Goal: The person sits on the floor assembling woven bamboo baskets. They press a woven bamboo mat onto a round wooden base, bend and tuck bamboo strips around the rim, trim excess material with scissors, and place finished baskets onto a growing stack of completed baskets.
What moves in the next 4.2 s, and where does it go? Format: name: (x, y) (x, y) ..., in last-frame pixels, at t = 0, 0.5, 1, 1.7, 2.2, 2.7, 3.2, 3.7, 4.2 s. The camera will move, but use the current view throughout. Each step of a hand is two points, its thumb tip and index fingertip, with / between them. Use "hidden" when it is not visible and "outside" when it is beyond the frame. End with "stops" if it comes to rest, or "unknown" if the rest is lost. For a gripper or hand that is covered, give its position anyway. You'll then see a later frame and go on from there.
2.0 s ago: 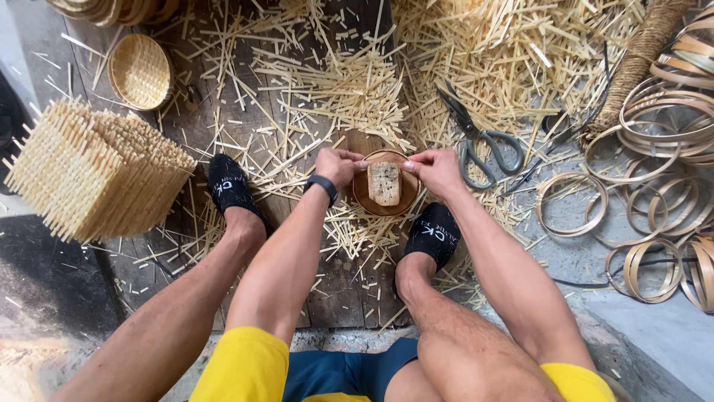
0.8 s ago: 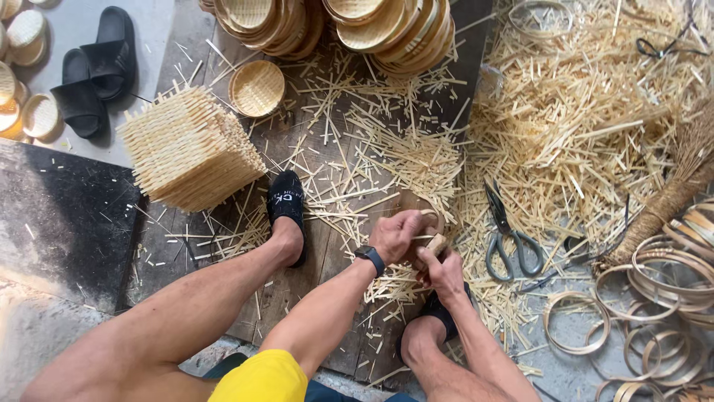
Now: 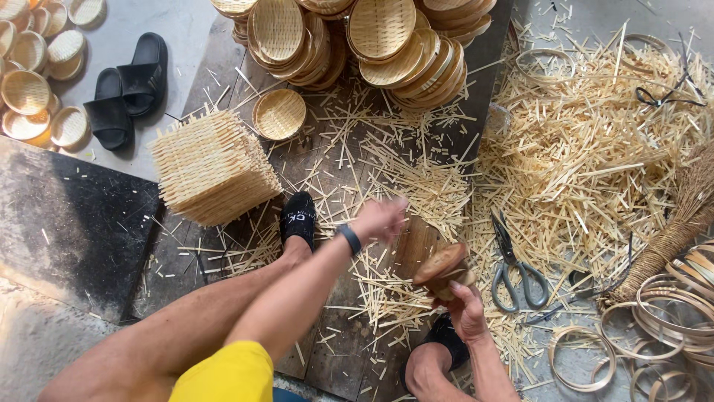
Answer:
round wooden mold with block handle: (442, 268) (415, 257) (416, 256) (415, 255) (409, 250) hidden hidden hidden hidden
woven bamboo mat: hidden hidden (204, 157) (229, 154) (297, 124) (408, 250) (403, 248) (412, 250) (412, 250)
thin bamboo ring: (581, 360) (581, 360) (581, 360) (581, 360) (581, 360) (581, 360) (581, 360) (579, 352) (557, 369)
left hand: (406, 197)/(400, 222) (372, 229)/(368, 200) (217, 178)/(212, 162) (252, 194)/(236, 158) (284, 147)/(299, 142) (379, 247)/(367, 227) (366, 239)/(352, 220) (363, 214)/(350, 193) (512, 287)/(521, 275)
right hand: (456, 284)/(442, 273) (435, 267)/(431, 262) (437, 269)/(432, 267) (437, 271)/(432, 272) (445, 259)/(439, 256) (431, 262)/(436, 259) (483, 277)/(492, 275) (547, 350)/(552, 345) (566, 317)/(573, 303)

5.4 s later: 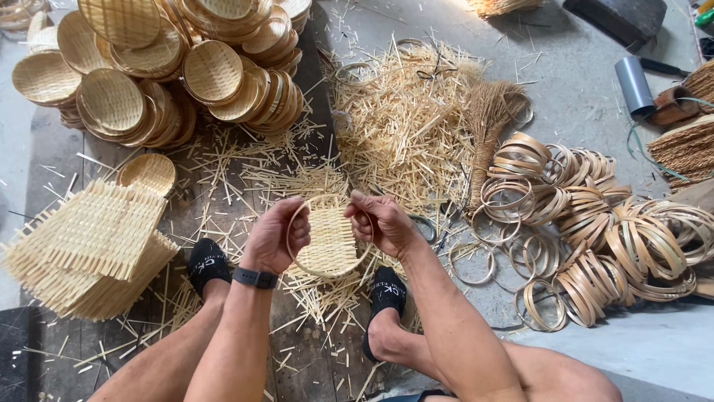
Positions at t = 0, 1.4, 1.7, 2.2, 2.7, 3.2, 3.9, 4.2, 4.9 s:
thin bamboo ring: (329, 237) (321, 245) (319, 245) (321, 245) (318, 246) (325, 248) (327, 249) (325, 250) (319, 247)
left hand: (296, 197)/(294, 212) (292, 244)/(289, 242) (290, 241)/(289, 238) (296, 242)/(290, 239) (295, 243)/(291, 240) (324, 222)/(325, 217) (323, 225)/(323, 224) (322, 222)/(320, 223) (310, 214)/(300, 211)
right hand: (360, 194)/(352, 214) (348, 245)/(350, 238) (344, 243)/(348, 238) (344, 242)/(346, 236) (338, 243)/(342, 237) (321, 271)/(319, 283) (322, 276)/(326, 289) (341, 260)/(340, 266) (305, 215)/(314, 223)

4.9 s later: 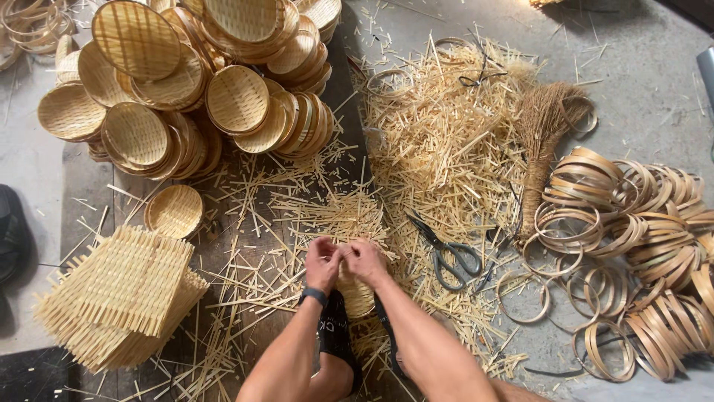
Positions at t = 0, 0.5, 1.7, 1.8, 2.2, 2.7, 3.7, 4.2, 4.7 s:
round wooden mold with block handle: hidden hidden (358, 262) (362, 272) (363, 281) stops
woven bamboo mat: (354, 281) (352, 283) (368, 261) (368, 270) (365, 278) stops
large metal scissors: (442, 248) (442, 248) (435, 263) (440, 275) (427, 285) (415, 293) (419, 277) (415, 271) (406, 268)
left hand: (342, 243)/(331, 239) (329, 259)/(328, 266) (360, 278)/(352, 254) (367, 281)/(364, 256) (360, 299)/(360, 267) (355, 297)/(373, 271) (381, 305)/(364, 269) (367, 297)/(361, 264) (357, 300)/(372, 273)
right hand: (336, 244)/(346, 251) (333, 244)/(339, 249) (437, 291)/(437, 279) (437, 300)/(439, 290) (418, 298)/(433, 301) (406, 306)/(420, 319) (435, 284)/(441, 279) (419, 284)/(436, 271) (419, 281)/(433, 269)

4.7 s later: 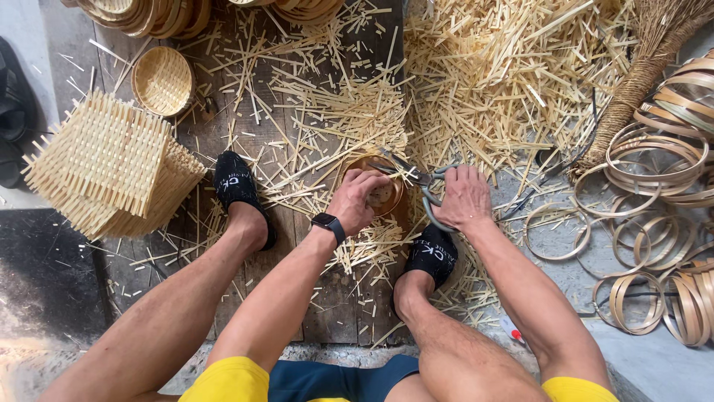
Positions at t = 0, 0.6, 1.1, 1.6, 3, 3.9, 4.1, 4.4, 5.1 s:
round wooden mold with block handle: (374, 188) (372, 188) (370, 184) (372, 187) (372, 192) (380, 203) (379, 204) (378, 205) (384, 210)
woven bamboo mat: (374, 185) (372, 187) (370, 185) (373, 187) (371, 192) (378, 204) (378, 207) (378, 206) (373, 194)
large metal scissors: (426, 181) (432, 187) (438, 180) (429, 185) (450, 182) (471, 166) stops
left hand: (363, 208)/(384, 182) (374, 217)/(369, 174) (377, 198)/(355, 163) (376, 203)/(366, 172) (378, 217)/(384, 179) (359, 178)/(355, 174) (350, 201)/(353, 200) (351, 208)/(351, 208) (369, 206)/(365, 193)
right hand: (439, 197)/(458, 186) (455, 196)/(463, 191) (448, 195)/(466, 187) (434, 205)/(461, 187) (458, 193)/(472, 198) (406, 205)/(403, 204) (405, 204)/(405, 206) (404, 205)/(408, 207) (398, 214)/(393, 208)

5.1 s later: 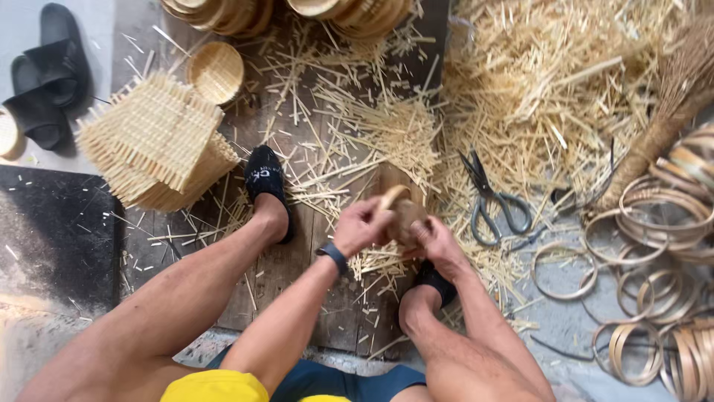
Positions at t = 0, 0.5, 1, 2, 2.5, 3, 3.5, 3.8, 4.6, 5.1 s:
round wooden mold with block handle: (406, 220) (406, 209) (432, 230) (389, 207) (385, 204) (383, 206) (383, 206) hidden hidden hidden
woven bamboo mat: (392, 207) (399, 193) (279, 17) hidden hidden hidden hidden hidden hidden hidden
woven bamboo mat: (167, 131) (167, 131) (167, 131) (167, 131) (162, 124) (148, 121) (333, 151) (386, 206) stops
left hand: (386, 218)/(384, 205) (396, 174)/(394, 177) (231, 18)/(260, 31) (263, 135)/(260, 102) (210, 161)/(183, 135) (160, 141)/(157, 119) (323, 177)/(336, 164) (371, 230)/(367, 207) (366, 209)/(347, 184) (346, 204)/(343, 184)
right hand: (414, 229)/(409, 223) (404, 218)/(406, 215) (449, 233)/(436, 230) (414, 216)/(411, 206) (425, 214)/(419, 213) (428, 220)/(419, 219) (445, 201)/(422, 200) (411, 211)/(416, 204) (463, 216)/(471, 214) (528, 261)/(533, 262)

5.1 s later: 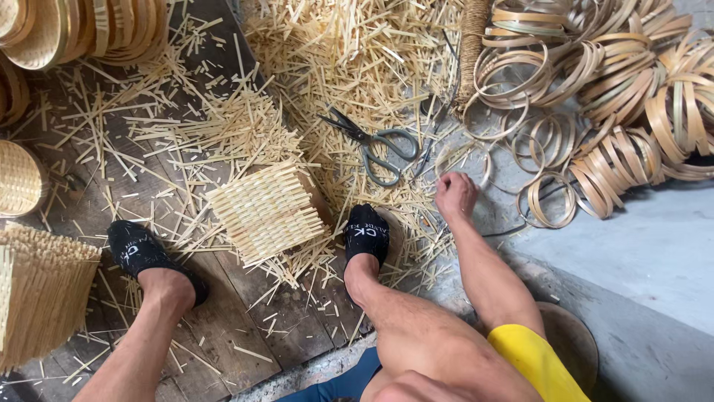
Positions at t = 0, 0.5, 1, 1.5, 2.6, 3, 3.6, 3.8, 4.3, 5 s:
woven bamboo mat: (266, 213) (266, 213) (266, 213) (266, 213) (266, 213) (266, 213) (266, 213) (266, 213) (266, 213) (278, 205)
thin bamboo ring: (463, 168) (334, 312) (273, 283) (247, 235) (256, 213) (272, 209) (277, 206) (279, 206) stops
left hand: (178, 260)/(179, 234) (239, 159)/(295, 202) (160, 195)/(207, 231) (200, 184)/(205, 196) (230, 197)/(229, 196) (246, 210)/(246, 205) (253, 207)/(248, 201) (256, 204)/(249, 198) (255, 206)/(250, 202) (276, 168)/(275, 164)
right hand: (439, 176)/(443, 174) (293, 242)/(286, 236) (212, 231)/(227, 224) (274, 157)/(267, 180) (297, 185)/(299, 176) (309, 182)/(310, 172) (311, 179)/(313, 171) (312, 180)/(312, 171) (314, 180)/(314, 171) (295, 229)/(300, 240)

